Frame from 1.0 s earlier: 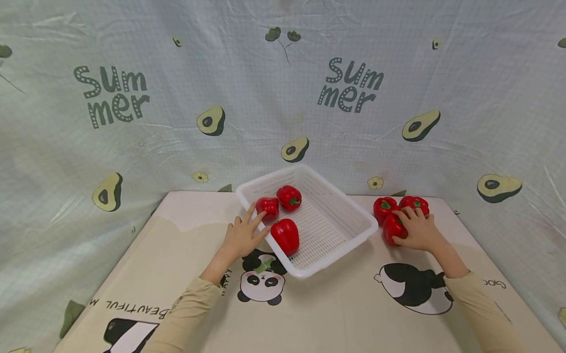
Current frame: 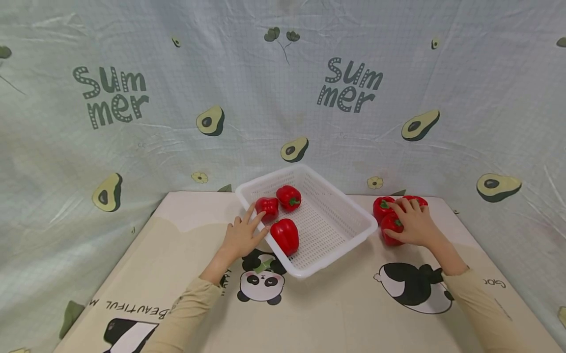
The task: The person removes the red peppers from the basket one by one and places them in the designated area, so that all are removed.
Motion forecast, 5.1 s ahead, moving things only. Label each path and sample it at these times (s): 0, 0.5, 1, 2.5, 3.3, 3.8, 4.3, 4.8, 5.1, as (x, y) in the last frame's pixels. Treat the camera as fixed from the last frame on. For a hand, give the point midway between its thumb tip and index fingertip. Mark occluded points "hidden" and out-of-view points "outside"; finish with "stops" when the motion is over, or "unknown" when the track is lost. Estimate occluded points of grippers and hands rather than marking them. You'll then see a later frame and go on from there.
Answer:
right hand: (385, 218) (367, 201) (335, 180) (287, 193) (288, 202) (292, 197) stops

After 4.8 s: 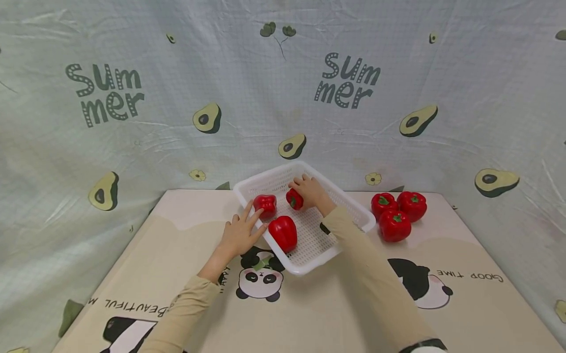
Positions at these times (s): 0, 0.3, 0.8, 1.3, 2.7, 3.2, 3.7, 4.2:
red bell pepper: (295, 198) (294, 197) (295, 194) (303, 197) (337, 211) (353, 217) (377, 217) (402, 222)
right hand: (291, 198) (291, 198) (291, 196) (300, 199) (326, 214) (343, 217) (364, 219) (391, 222)

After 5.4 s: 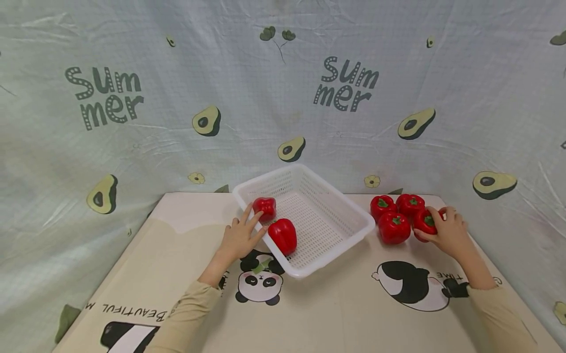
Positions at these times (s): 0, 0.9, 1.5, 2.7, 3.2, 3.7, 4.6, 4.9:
red bell pepper: (427, 224) (421, 228) stops
right hand: (419, 221) (413, 226) (410, 229) (396, 213) (354, 215) (317, 223) (284, 234) (281, 236)

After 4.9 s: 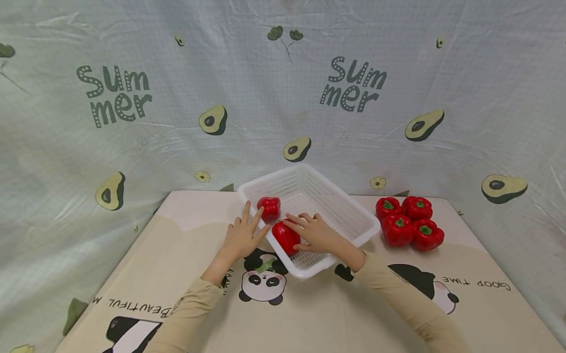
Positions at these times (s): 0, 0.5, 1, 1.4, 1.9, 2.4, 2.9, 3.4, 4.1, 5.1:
red bell pepper: (287, 237) (289, 239) (292, 242) (294, 242) (298, 237) (307, 230) (318, 223) (334, 221) (360, 224) (408, 241)
right hand: (286, 236) (286, 235) (290, 242) (289, 244) (294, 241) (302, 234) (310, 229) (328, 228) (357, 232) (404, 243)

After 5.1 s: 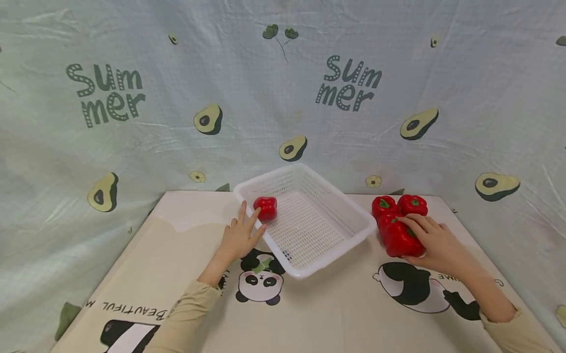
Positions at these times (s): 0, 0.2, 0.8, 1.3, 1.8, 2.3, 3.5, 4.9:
red bell pepper: (404, 239) (409, 243) (411, 251) stops
right hand: (400, 242) (405, 244) (408, 252) (402, 254) (400, 254) (399, 255) (374, 225) (294, 176)

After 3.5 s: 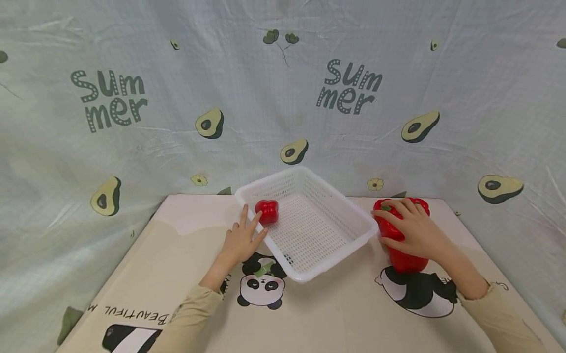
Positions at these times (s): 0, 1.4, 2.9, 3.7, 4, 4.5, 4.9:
red bell pepper: (266, 212) (266, 212) (269, 214) (272, 223) (274, 223) (276, 220) (277, 218)
right hand: (375, 228) (295, 179) (259, 206) (262, 218) (263, 217) (267, 215) (272, 215)

